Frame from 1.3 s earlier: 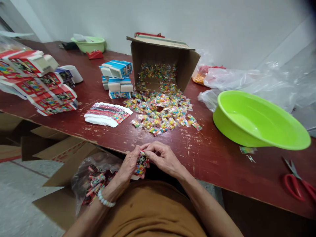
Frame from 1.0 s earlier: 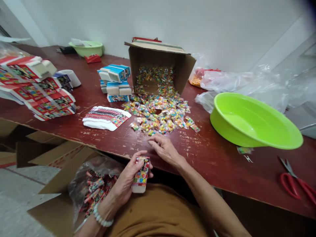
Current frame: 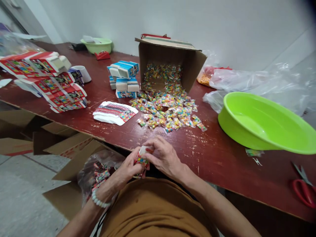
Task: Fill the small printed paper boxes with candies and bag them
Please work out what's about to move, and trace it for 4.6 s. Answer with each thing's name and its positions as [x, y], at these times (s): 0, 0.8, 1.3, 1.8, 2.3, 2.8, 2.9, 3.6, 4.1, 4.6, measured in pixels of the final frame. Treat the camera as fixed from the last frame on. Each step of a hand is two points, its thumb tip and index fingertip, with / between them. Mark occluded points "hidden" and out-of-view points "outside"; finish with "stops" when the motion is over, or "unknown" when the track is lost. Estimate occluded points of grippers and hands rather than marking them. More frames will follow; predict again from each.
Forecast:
small printed paper box: [143, 160] [142, 167] [140, 167] hidden hidden hidden hidden hidden hidden hidden
small printed paper box: hidden hidden hidden [121, 113] [121, 113] [122, 113] [121, 114] [144, 167] [142, 155] [147, 157]
left hand: [147, 168]/[149, 157] [142, 144]/[154, 150] [143, 149]/[151, 148] [99, 150]/[98, 142] [124, 120]/[119, 113] [123, 120]/[121, 115] [123, 118]/[118, 116] [151, 173]/[154, 169] [154, 156]/[152, 150] [149, 150]/[147, 143]
right hand: [148, 151]/[146, 145] [148, 156]/[146, 157] [145, 156]/[142, 158] [152, 149]/[151, 145] [153, 149]/[152, 148] [153, 149]/[151, 149] [154, 148]/[152, 146] [145, 154]/[145, 137] [147, 146]/[148, 140] [151, 143]/[151, 144]

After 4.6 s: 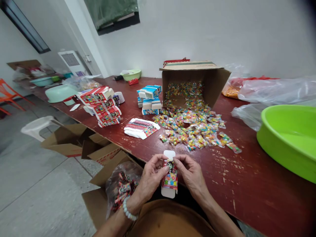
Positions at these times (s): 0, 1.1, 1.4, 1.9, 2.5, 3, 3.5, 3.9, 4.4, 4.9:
small printed paper box: [170, 174] [166, 174] [164, 180] [149, 203] [160, 176] [160, 179] [158, 181] [156, 179] [150, 177] hidden
left hand: [171, 167]/[169, 160] [165, 157]/[176, 164] [163, 163]/[170, 161] [149, 206]/[152, 199] [166, 183]/[168, 168] [162, 166]/[167, 167] [156, 157]/[168, 158] [156, 158]/[167, 160] [152, 162]/[158, 157] [135, 145]/[132, 138]
right hand: [174, 160]/[173, 161] [169, 160]/[168, 162] [165, 159]/[163, 165] [163, 143]/[160, 143] [164, 166]/[160, 166] [163, 169]/[162, 164] [160, 169]/[161, 171] [158, 168]/[161, 170] [153, 176]/[150, 170] [162, 164]/[162, 163]

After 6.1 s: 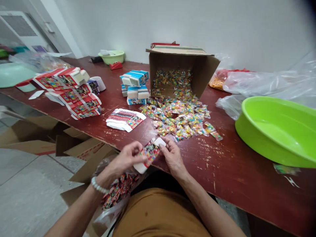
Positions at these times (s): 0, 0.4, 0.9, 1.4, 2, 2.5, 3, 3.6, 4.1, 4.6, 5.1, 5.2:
small printed paper box: [149, 155] [152, 180] [149, 169] [154, 159] [157, 161] [156, 170] [155, 169] [156, 170] [146, 190] [156, 171] stops
small clear candy packet: hidden hidden hidden hidden hidden hidden hidden [179, 137] [176, 141] [171, 148] [161, 157] [160, 157]
left hand: [147, 154]/[144, 150] [155, 179]/[164, 171] [159, 166]/[159, 166] [163, 165]/[162, 167] [158, 159]/[148, 145] [157, 156]/[154, 152] [154, 149]/[163, 151] [156, 151]/[162, 150] [144, 190]/[143, 183] [161, 173]/[163, 163] [159, 155]/[165, 159] [158, 154]/[165, 161]
right hand: [158, 145]/[159, 139] [156, 160]/[152, 151] [157, 161]/[155, 146] [160, 153]/[157, 146] [161, 153]/[162, 144] [160, 154]/[160, 151] [158, 155]/[158, 157] [160, 156]/[155, 156] [174, 146]/[174, 141] [176, 143]/[174, 141] [172, 154]/[167, 153] [170, 155]/[167, 147]

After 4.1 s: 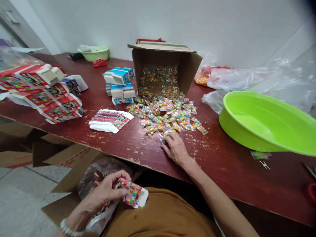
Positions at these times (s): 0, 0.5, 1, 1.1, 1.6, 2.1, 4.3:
small printed paper box: [132, 194] [142, 172] [144, 171] [143, 171] [144, 173] [143, 175] hidden
small clear candy packet: [163, 140] [156, 147] [146, 157] [145, 157] [145, 161] hidden hidden
left hand: [131, 193]/[131, 186] [148, 174]/[150, 162] [144, 155]/[152, 158] [143, 154]/[152, 161] [145, 154]/[154, 162] [144, 157]/[153, 155] [89, 166]/[92, 164]
right hand: [163, 145]/[162, 139] [161, 142]/[160, 140] [157, 153]/[153, 153] [155, 154]/[153, 147] [153, 157]/[152, 147] [153, 162]/[146, 162] [151, 158]/[150, 154]

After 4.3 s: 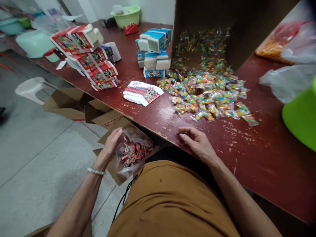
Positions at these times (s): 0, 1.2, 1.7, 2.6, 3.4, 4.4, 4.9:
small printed paper box: [146, 92] [146, 89] [175, 136] [179, 142] [186, 148] [188, 135] [190, 139]
left hand: [123, 128]/[125, 127] [149, 98]/[143, 91] [176, 137]/[179, 136] [185, 162]/[185, 155] [185, 165]/[187, 159] [185, 134]/[178, 119] [186, 132]/[184, 128]
right hand: [180, 134]/[178, 130] [180, 133]/[177, 132] [182, 123]/[179, 119] [186, 138]/[181, 135] [185, 160]/[170, 129] [190, 127]/[188, 124] [193, 125]/[192, 124]

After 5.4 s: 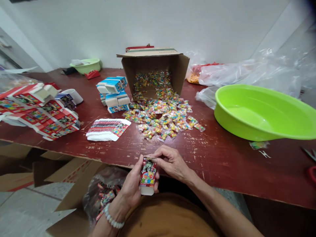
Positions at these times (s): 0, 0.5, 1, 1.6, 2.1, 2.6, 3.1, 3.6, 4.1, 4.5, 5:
small printed paper box: [148, 176] [150, 173] [149, 178] [130, 213] [148, 171] [145, 176] [144, 180] [140, 181] hidden hidden hidden
small printed paper box: hidden hidden hidden hidden hidden hidden hidden hidden [112, 129] [112, 129] [118, 133]
small clear candy packet: hidden [162, 137] [162, 137] [163, 138] [153, 166] hidden hidden hidden hidden hidden hidden
left hand: [147, 155]/[157, 167] [147, 155]/[158, 173] [147, 157]/[156, 156] [125, 225]/[129, 211] [152, 181]/[154, 166] [145, 162]/[153, 164] [140, 155]/[151, 169] [139, 157]/[151, 158] [92, 178]/[96, 170] [122, 138]/[113, 130] [122, 140]/[114, 133]
right hand: [152, 159]/[151, 161] [151, 157]/[152, 159] [151, 165]/[147, 166] [163, 138]/[165, 135] [153, 162]/[150, 164] [147, 165]/[148, 155] [146, 165]/[142, 166] [143, 165]/[142, 169] [150, 157]/[147, 151] [151, 158]/[149, 157] [151, 154]/[149, 150]

